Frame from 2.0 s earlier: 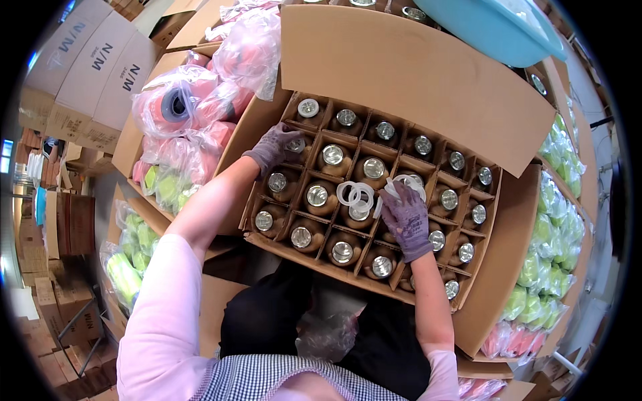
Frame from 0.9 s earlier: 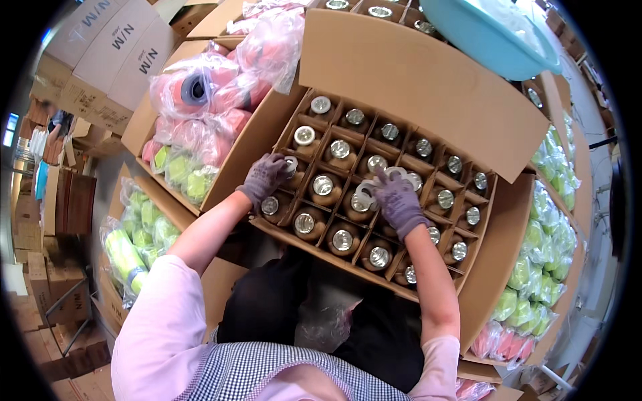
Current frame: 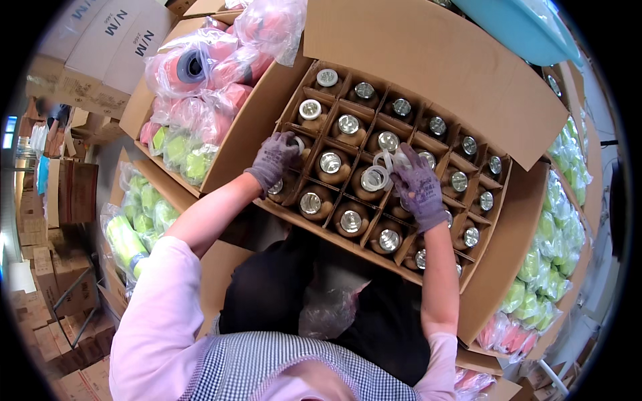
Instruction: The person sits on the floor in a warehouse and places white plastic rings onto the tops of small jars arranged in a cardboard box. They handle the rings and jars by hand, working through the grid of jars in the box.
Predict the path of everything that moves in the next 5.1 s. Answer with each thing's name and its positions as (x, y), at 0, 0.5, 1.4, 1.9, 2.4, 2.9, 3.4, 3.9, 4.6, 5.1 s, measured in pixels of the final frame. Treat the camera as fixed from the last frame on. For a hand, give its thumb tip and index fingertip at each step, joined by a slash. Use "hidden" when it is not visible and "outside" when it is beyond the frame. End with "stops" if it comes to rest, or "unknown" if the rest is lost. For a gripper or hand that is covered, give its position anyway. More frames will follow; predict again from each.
bunch of white plastic rings: (393, 163) (395, 168) (379, 171) (412, 185) (402, 188) (384, 190) (375, 197) (400, 197) (395, 200) (389, 197)
white plastic ring: hidden hidden hidden hidden hidden hidden (355, 172) (309, 200) (309, 208) (311, 206)
left hand: (295, 159)/(293, 150) (281, 161)/(285, 153) (376, 174)/(376, 157) (274, 189)/(274, 183) (277, 195)/(277, 186) (291, 186)/(290, 178) (353, 180)/(354, 172) (303, 214)/(304, 203) (303, 223)/(307, 214) (299, 219)/(307, 210)
right hand: (396, 177)/(395, 166) (400, 185)/(400, 172) (374, 188)/(374, 172) (408, 188)/(413, 178) (398, 190)/(403, 179) (394, 183)/(391, 174) (385, 189)/(380, 176) (418, 184)/(412, 176) (409, 187)/(403, 179) (403, 185)/(398, 177)

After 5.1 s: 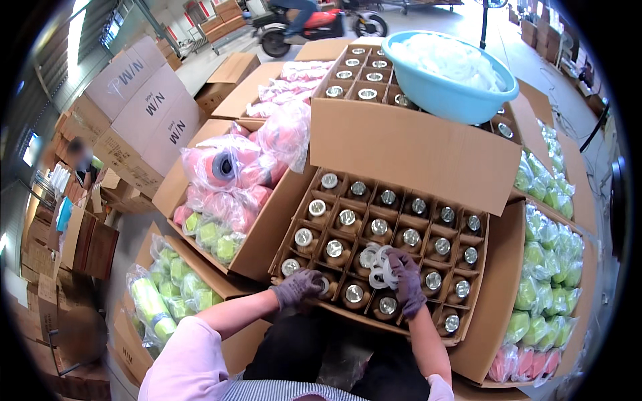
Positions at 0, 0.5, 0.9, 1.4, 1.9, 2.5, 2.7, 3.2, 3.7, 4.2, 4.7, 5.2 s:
bunch of white plastic rings: (382, 268) (381, 269) (378, 275) (394, 272) (393, 272) (387, 274) (390, 272) (390, 271) (393, 269) (389, 270) (392, 267) (398, 268)
white plastic ring: hidden hidden (375, 252) (337, 241) (335, 248) (336, 252) (333, 252) (331, 250) (333, 249) stops
white plastic ring: hidden hidden hidden hidden hidden hidden hidden hidden hidden hidden (386, 251) (348, 213)
left hand: (312, 297)/(319, 288) (328, 290)/(335, 277) (371, 252)/(373, 252) (337, 233)/(340, 235) (336, 257)/(336, 245) (333, 261)/(336, 255) (328, 262)/(336, 249) (325, 261)/(331, 239) (326, 259)/(333, 251) (329, 262)/(333, 255) (374, 265)/(388, 255) (343, 225)/(342, 217)
right hand: (392, 256)/(388, 252) (395, 256)/(387, 252) (391, 263)/(380, 257) (408, 253)/(399, 248) (405, 255)/(397, 252) (400, 255)/(391, 253) (400, 254)/(392, 252) (403, 253)/(392, 250) (405, 255)/(396, 250) (400, 255)/(391, 249) (386, 274)/(394, 248) (397, 264)/(398, 251)

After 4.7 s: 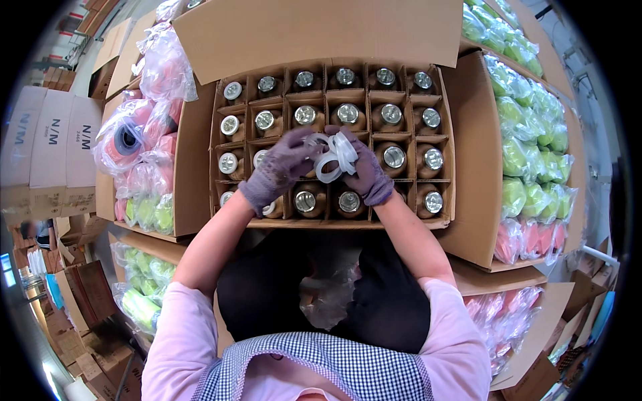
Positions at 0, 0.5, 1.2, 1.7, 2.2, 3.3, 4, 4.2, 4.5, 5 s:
bunch of white plastic rings: (336, 157) (345, 156) (346, 156) (351, 162) (349, 159) (347, 162) (338, 172) (335, 174) (339, 172) (318, 163)
white plastic ring: (317, 141) (268, 112) (259, 123) (266, 124) stops
white plastic ring: hidden hidden hidden hidden (307, 152) (307, 152) (307, 152) (310, 156) (313, 155) (282, 122)
left hand: (313, 162)/(324, 146) (268, 128)/(265, 120) (254, 134)/(259, 123) (262, 129)/(259, 127) (268, 123)/(260, 121) (267, 118)/(258, 104) (304, 142)/(314, 134) (308, 139)/(313, 132) (304, 143)/(310, 133) (276, 119)/(274, 117)
right hand: (332, 168)/(330, 134) (341, 152)/(338, 136) (359, 132)/(346, 129) (362, 135)/(350, 133) (359, 140)/(349, 135) (356, 138)/(345, 135) (321, 164)/(317, 153) (327, 167)/(329, 159) (328, 159)/(332, 150) (318, 150)/(324, 147)

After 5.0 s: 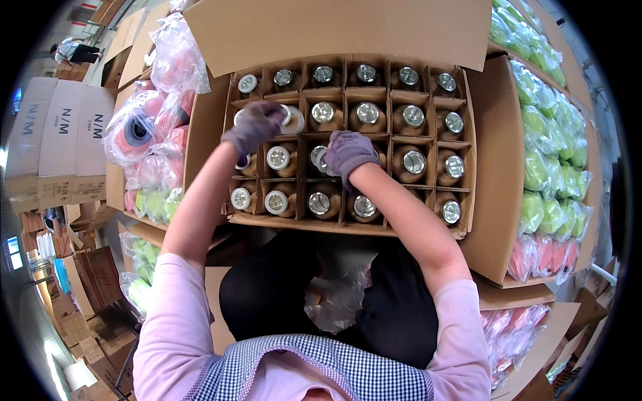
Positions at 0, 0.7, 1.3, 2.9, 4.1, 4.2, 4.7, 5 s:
bunch of white plastic rings: (329, 162) (361, 162) (365, 159) (353, 164) (366, 165) stops
white plastic ring: (291, 119) (281, 81) stops
white plastic ring: hidden (348, 143) (343, 132) (318, 76) stops
left hand: (285, 116)/(283, 113) (282, 91)/(281, 87) (335, 113)/(341, 102) (325, 87)/(320, 80) (297, 81)/(310, 70) (297, 85)/(308, 77) (291, 86)/(301, 82) (300, 77)/(302, 67)
right hand: (329, 149)/(335, 145) (354, 149)/(353, 148) (358, 138)/(351, 139) (350, 148)/(340, 141) (366, 149)/(355, 141) (368, 150)/(357, 142) (365, 149)/(357, 143) (362, 151)/(352, 143)

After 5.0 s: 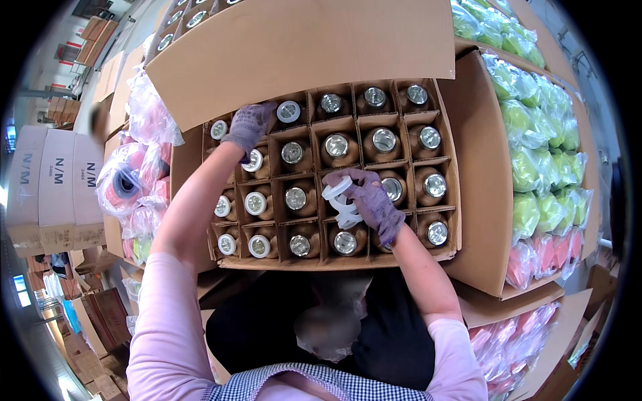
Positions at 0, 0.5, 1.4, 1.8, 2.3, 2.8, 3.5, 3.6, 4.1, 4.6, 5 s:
bunch of white plastic rings: (342, 202) (343, 199) (340, 206) (353, 204) (351, 204) (350, 203) (344, 208) (349, 213) (362, 196) stops
white plastic ring: hidden hidden (306, 152) (294, 152) stops
white plastic ring: hidden hidden hidden hidden hidden hidden (336, 187) (331, 183) (294, 195) stops
left hand: (274, 114)/(275, 104) (284, 112)/(273, 108) (303, 155)/(303, 152) (295, 165)/(294, 157) (286, 146)/(289, 134) (295, 162)/(298, 143) (322, 200)/(324, 187) (321, 198)/(319, 191) (286, 192)/(283, 180) (291, 214)/(297, 201) (290, 212)/(296, 201)
right hand: (337, 187)/(327, 180) (339, 186)/(329, 179) (328, 178)/(326, 178) (344, 173)/(338, 177) (344, 173)/(338, 176) (342, 173)/(337, 177) (351, 161)/(324, 175) (346, 179)/(327, 171) (360, 177)/(349, 162) stops

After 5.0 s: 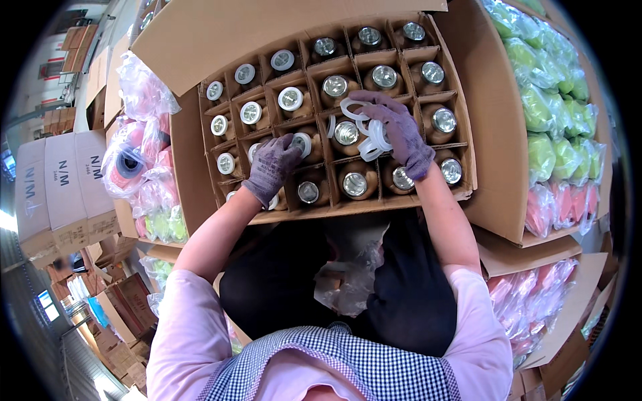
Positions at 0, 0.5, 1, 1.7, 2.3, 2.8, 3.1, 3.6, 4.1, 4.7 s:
bunch of white plastic rings: (369, 132) (365, 135) (360, 135) (386, 126) (383, 135) (384, 137) (386, 137) (382, 138) (376, 138) (374, 139)
white plastic ring: (332, 126) (332, 126) (332, 126) (335, 123) (308, 191) (309, 192) (310, 190) (311, 194) (314, 196) (317, 197)
left hand: (297, 159)/(301, 148) (299, 162)/(301, 152) (302, 161)/(301, 150) (321, 128)/(333, 122) (302, 205)/(304, 193) (306, 206)/(308, 192) (310, 200)/(309, 185) (307, 208)/(310, 198) (316, 209)/(313, 201) (317, 209)/(313, 203)
right hand: (367, 110)/(354, 99) (362, 112)/(349, 102) (357, 114)/(344, 106) (386, 105)/(374, 93) (385, 114)/(370, 102) (385, 114)/(370, 104) (388, 116)/(373, 103) (384, 115)/(369, 103) (376, 115)/(361, 105) (372, 116)/(357, 106)

